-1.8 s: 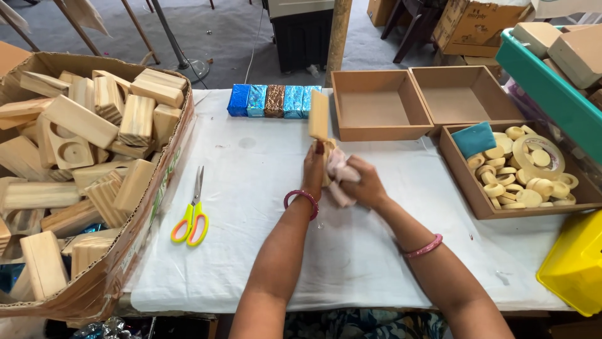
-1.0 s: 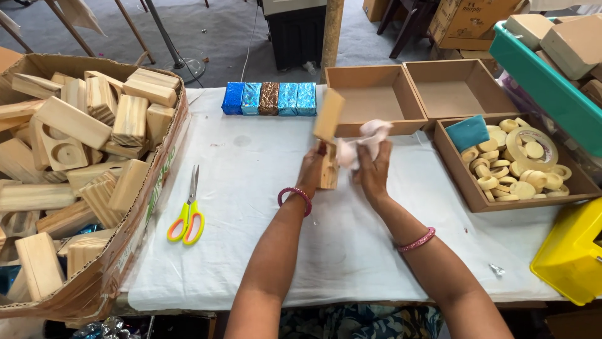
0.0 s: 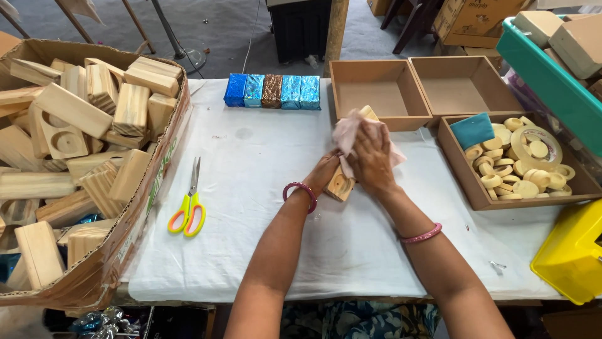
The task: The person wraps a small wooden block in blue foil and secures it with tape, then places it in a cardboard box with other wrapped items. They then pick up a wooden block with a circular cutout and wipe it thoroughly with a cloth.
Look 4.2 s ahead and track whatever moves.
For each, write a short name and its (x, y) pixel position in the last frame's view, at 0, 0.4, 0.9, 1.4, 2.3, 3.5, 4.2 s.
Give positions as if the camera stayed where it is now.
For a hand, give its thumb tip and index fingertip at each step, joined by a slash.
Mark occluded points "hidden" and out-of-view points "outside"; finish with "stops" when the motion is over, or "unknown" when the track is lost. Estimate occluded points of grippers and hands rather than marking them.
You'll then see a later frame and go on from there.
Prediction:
wooden block with circular cutouts and swivel lid: (341, 174) (340, 175) (342, 173) (344, 163) (349, 156) (340, 178) (344, 161)
pale pink cloth: (355, 135) (348, 138) (355, 134) (361, 130) (374, 125) (372, 129) (369, 144)
left hand: (341, 154)/(351, 149) (341, 150)/(352, 148) (342, 150)/(352, 147) (343, 150)/(352, 148) (343, 149)/(354, 147) (342, 151)/(352, 147) (340, 149)/(344, 137)
right hand: (349, 153)/(349, 133) (344, 157)/(344, 138) (349, 152)/(351, 135) (354, 148)/(358, 130) (359, 142)/(369, 121) (339, 163)/(348, 134) (369, 140)/(374, 136)

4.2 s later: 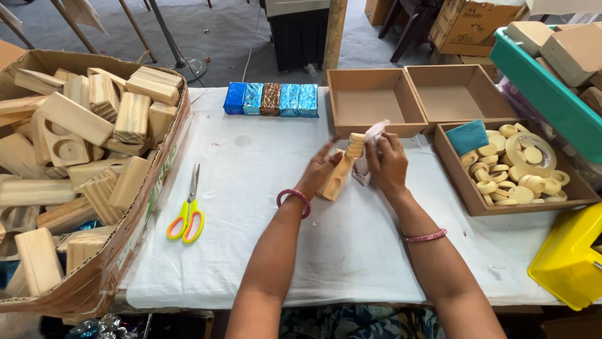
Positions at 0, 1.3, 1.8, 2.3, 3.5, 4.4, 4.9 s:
wooden block with circular cutouts and swivel lid: (343, 165) (332, 166) (332, 166) (332, 162) (345, 128) (328, 146) (313, 138)
pale pink cloth: (368, 148) (363, 154) (357, 159) (356, 159) (338, 145) (345, 148) (332, 149)
left hand: (339, 153)/(344, 141) (342, 179)/(333, 153) (343, 179)/(332, 152) (343, 178)/(330, 150) (311, 137)/(329, 139) (306, 136)/(327, 137) (296, 137)/(314, 135)
right hand: (367, 144)/(373, 140) (357, 169)/(354, 163) (352, 169)/(353, 160) (359, 186)/(355, 154) (335, 169)/(332, 154) (350, 161)/(348, 145) (343, 169)/(339, 155)

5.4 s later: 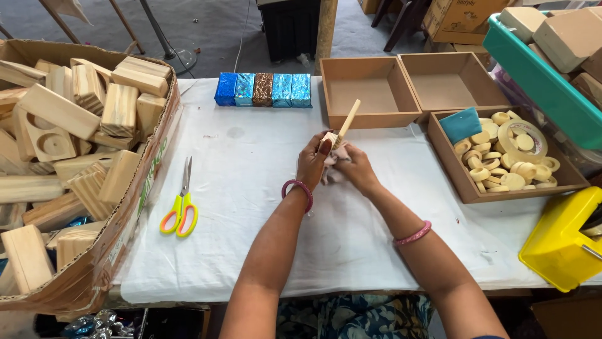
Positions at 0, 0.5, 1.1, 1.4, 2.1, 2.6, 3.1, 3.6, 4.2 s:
wooden block with circular cutouts and swivel lid: (334, 140) (322, 133) (322, 135) (317, 137) (327, 139) (330, 139) (328, 129) (327, 137) (326, 128)
pale pink cloth: (334, 164) (324, 165) (321, 167) (322, 175) (342, 150) (339, 149) (320, 159) (336, 150) (325, 153)
left hand: (329, 139)/(331, 132) (306, 130)/(319, 129) (307, 133)/(320, 130) (305, 129)/(318, 128) (318, 134)/(329, 135) (325, 136)/(334, 136) (312, 133)/(325, 133) (317, 134)/(329, 134) (310, 132)/(327, 138)
right hand: (338, 161)/(335, 150) (326, 175)/(327, 159) (323, 176)/(321, 156) (332, 184)/(322, 171) (337, 154)/(336, 145) (340, 160)/(340, 153) (321, 169)/(326, 151) (334, 162)/(337, 140) (327, 166)/(323, 155)

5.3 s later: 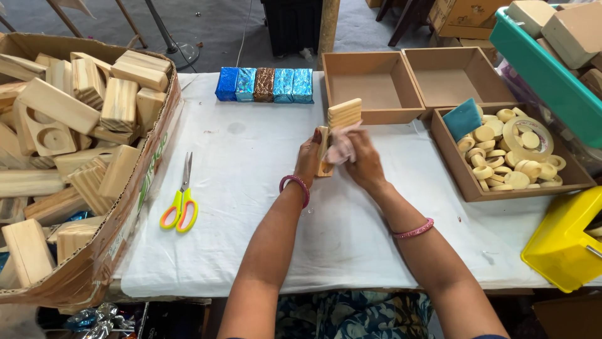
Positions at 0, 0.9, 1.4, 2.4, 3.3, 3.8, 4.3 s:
pale pink cloth: (341, 146) (325, 166) (325, 163) (341, 149) (325, 161) (321, 168) (314, 163)
left hand: (316, 129)/(331, 135) (300, 127)/(320, 129) (304, 127)/(323, 133) (320, 130)/(332, 142) (303, 126)/(321, 133) (302, 126)/(320, 130) (308, 129)/(320, 127)
right hand: (344, 150)/(348, 132) (333, 177)/(326, 159) (332, 172)/(329, 153) (343, 153)/(346, 135) (331, 172)/(324, 155) (327, 179)/(321, 160) (319, 174)/(316, 157)

